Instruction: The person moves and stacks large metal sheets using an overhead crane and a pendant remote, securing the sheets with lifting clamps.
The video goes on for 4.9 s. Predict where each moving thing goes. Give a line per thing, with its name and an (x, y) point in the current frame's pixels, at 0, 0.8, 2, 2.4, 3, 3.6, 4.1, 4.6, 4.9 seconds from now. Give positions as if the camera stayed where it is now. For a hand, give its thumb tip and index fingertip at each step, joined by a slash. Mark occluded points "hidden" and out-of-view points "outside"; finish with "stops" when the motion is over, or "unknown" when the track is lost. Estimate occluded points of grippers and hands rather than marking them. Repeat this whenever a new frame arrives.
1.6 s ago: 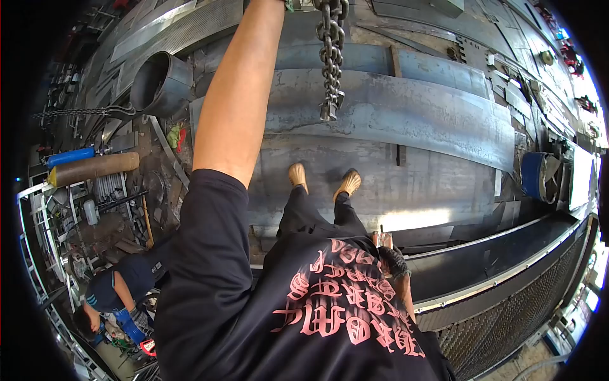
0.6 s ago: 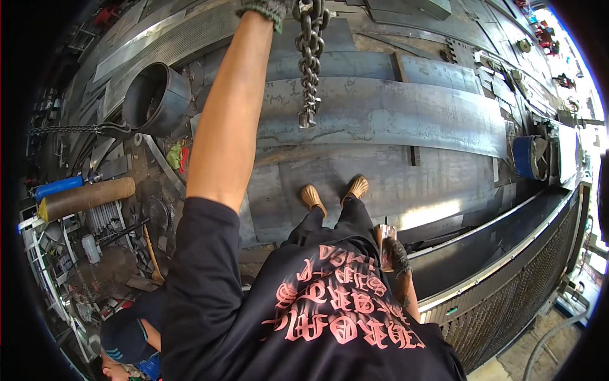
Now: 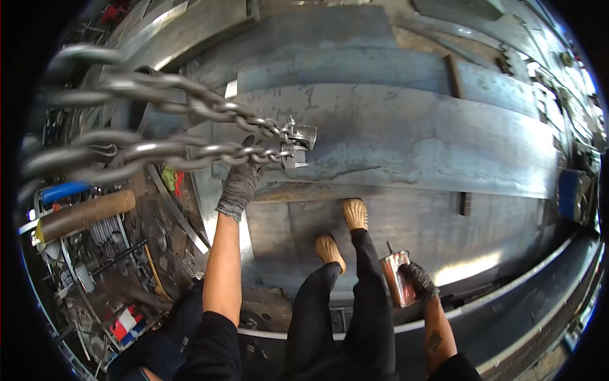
orange crane remote in plastic wrap: (398, 279) (373, 158) (384, 182) (413, 219) (379, 191) (408, 208) (395, 211) (395, 213) (387, 214)
steel lifting clamp on chain: (296, 158) (296, 158) hidden hidden (314, 213) (326, 243) (317, 196) (308, 192) (311, 182)
steel lifting clamp on chain: (303, 135) (302, 105) (321, 136) (331, 145) hidden hidden hidden hidden (310, 117)
left hand: (261, 163)/(264, 147) (292, 72)/(286, 72) (331, 112)/(319, 105) (353, 138)/(344, 131) (279, 248)/(287, 235) (284, 245)/(290, 236) (310, 174)/(308, 171) (295, 167)/(293, 164) (301, 148)/(296, 144)
right hand: (403, 269)/(398, 267) (382, 149)/(373, 150) (394, 174)/(384, 171) (424, 215)/(413, 202) (391, 189)/(376, 179) (413, 203)/(403, 192) (400, 203)/(390, 199) (403, 207)/(387, 197) (395, 205)/(392, 198)

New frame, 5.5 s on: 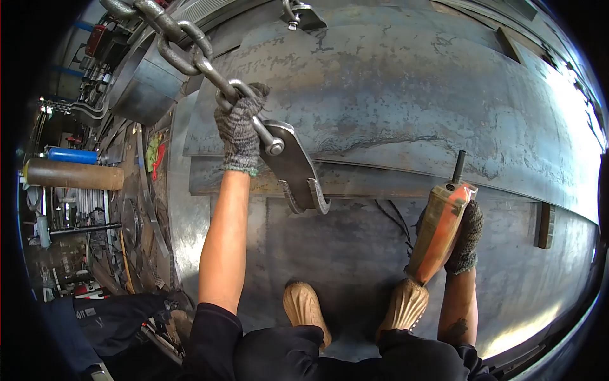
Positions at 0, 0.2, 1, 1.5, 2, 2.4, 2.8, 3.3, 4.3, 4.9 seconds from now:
orange crane remote in plastic wrap: (440, 231) (441, 237) (442, 250) (438, 251) (433, 252) (430, 241) (426, 242) (424, 243) (495, 148) (489, 74)
steel lifting clamp on chain: (294, 167) (294, 167) (289, 168) (286, 168) (283, 166) (282, 172) (287, 174) (295, 173) (303, 181) (309, 189)
steel lifting clamp on chain: (307, 16) (307, 16) (307, 16) (307, 16) (307, 16) (307, 16) (307, 16) (307, 16) (307, 16) (345, 6)
left hand: (251, 95)/(247, 90) (247, 103)/(239, 92) (234, 102)/(227, 86) (227, 98)/(222, 81) (223, 91)/(226, 75) (224, 89)/(217, 68) (240, 99)/(220, 66) (248, 116)/(242, 105) (258, 113)/(260, 107) (347, 26)/(328, 17)
right hand: (467, 205)/(446, 196) (467, 209)/(447, 199) (477, 225)/(448, 216) (468, 226)/(443, 214) (459, 226)/(442, 217) (450, 228)/(437, 214) (447, 229)/(436, 213) (440, 230)/(438, 206) (515, 137)/(488, 120) (499, 65)/(502, 64)

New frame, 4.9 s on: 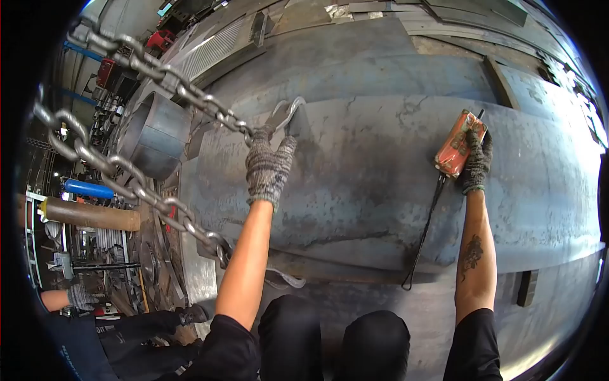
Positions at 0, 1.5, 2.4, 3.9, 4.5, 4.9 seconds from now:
orange crane remote in plastic wrap: (460, 144) (476, 106) (487, 156) (475, 178) (454, 228) (440, 252)
steel lifting clamp on chain: (278, 276) (278, 276) hidden hidden (253, 263) (258, 263)
steel lifting clamp on chain: (284, 116) (328, 100) (355, 105) hidden hidden (330, 76)
left hand: (288, 141)/(272, 129) (332, 108)/(317, 90) (359, 120)/(342, 96) (419, 157)/(410, 152) (199, 259)/(191, 255) (201, 258)/(189, 246)
right hand: (471, 132)/(478, 126) (487, 96)/(490, 98) (498, 138)/(478, 129) (480, 164)/(468, 157) (474, 213)/(460, 202) (464, 236)/(448, 223)

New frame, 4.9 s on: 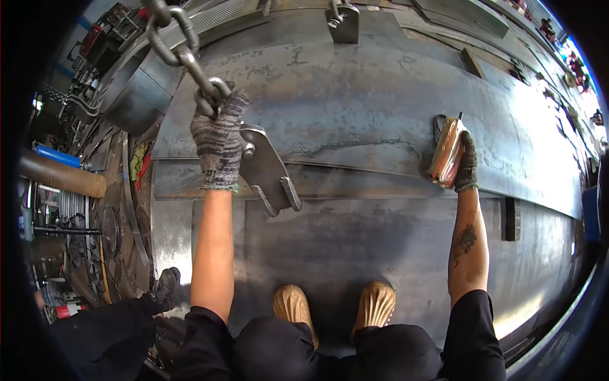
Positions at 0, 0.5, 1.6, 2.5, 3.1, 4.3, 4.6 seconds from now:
orange crane remote in plastic wrap: (447, 151) (454, 150) (119, 233) (165, 184) (172, 193) (94, 145) (94, 167)
steel lifting clamp on chain: (266, 170) (273, 177) stops
large blue-grey steel sheet: (376, 110) (376, 110) (376, 110) (315, 119) (289, 119) (291, 109) (291, 109)
left hand: (245, 95)/(229, 87) (236, 97)/(220, 81) (110, 223)/(129, 223) (156, 180)/(163, 180) (168, 187)/(169, 189) (94, 130)/(104, 138) (96, 149)/(105, 159)
right hand: (466, 131)/(450, 127) (471, 137)/(452, 123) (117, 178)/(121, 175) (194, 63)/(197, 61) (197, 61)/(203, 56) (117, 184)/(124, 193) (134, 198)/(151, 209)

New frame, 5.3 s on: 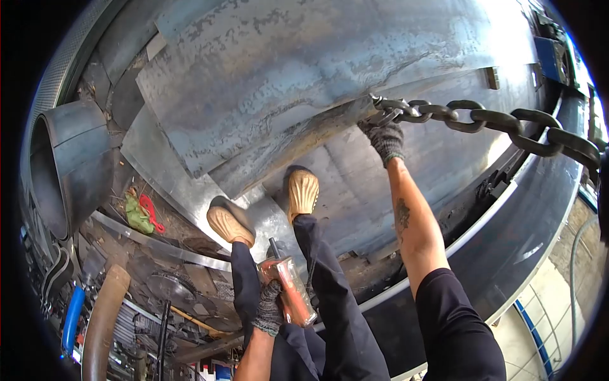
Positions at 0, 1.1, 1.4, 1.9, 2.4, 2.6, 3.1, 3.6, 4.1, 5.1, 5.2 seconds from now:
orange crane remote in plastic wrap: (288, 291) (287, 269) (272, 261) (275, 255) (271, 232) (267, 240) (266, 269) hidden hidden hidden hidden
steel lifting clamp on chain: (364, 111) (369, 114) (362, 105) (366, 85) (359, 135) (382, 154) (378, 134) stops
left hand: (275, 286)/(278, 274) (271, 263)/(276, 252) (253, 256)/(266, 247) (260, 249)/(268, 240) (256, 222)/(263, 219) (255, 233)/(261, 226) (255, 245)/(257, 215) unknown
right hand: (362, 122)/(375, 107) (372, 124)/(380, 112) (405, 83)/(409, 73) (347, 105)/(373, 78) (362, 144)/(373, 124) (368, 159)/(392, 151) (327, 136)/(326, 126) (278, 10)/(292, 19) outside outside outside

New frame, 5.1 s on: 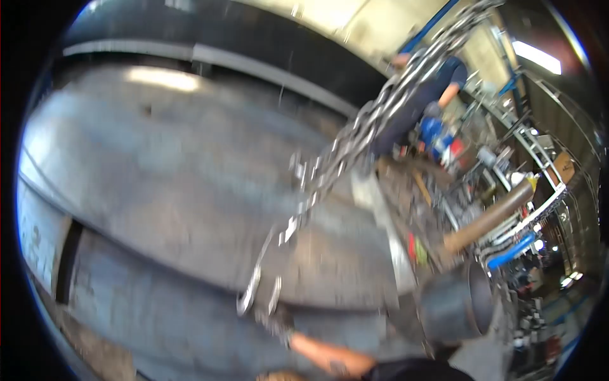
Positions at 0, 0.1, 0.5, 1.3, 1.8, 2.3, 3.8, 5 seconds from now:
orange crane remote in plastic wrap: outside outside (238, 377) outside outside outside (196, 314) (182, 239)
steel lifting clamp on chain: (265, 276) (266, 270) (296, 298) (299, 305) (321, 283) (326, 287) (314, 281) (303, 239)
left hand: outside/(180, 373) (163, 378)/(181, 364) (211, 375)/(230, 363) outside/(218, 374) outside/(206, 374) (197, 369)/(219, 360) (169, 301)/(181, 288) (174, 220)/(184, 230)
right hand: (254, 303)/(256, 303) (257, 313)/(264, 312) (297, 336)/(303, 341) (289, 299)/(325, 277) (310, 277)/(358, 264) (317, 284)/(358, 273) (289, 256)/(296, 235) (330, 150)/(330, 153)

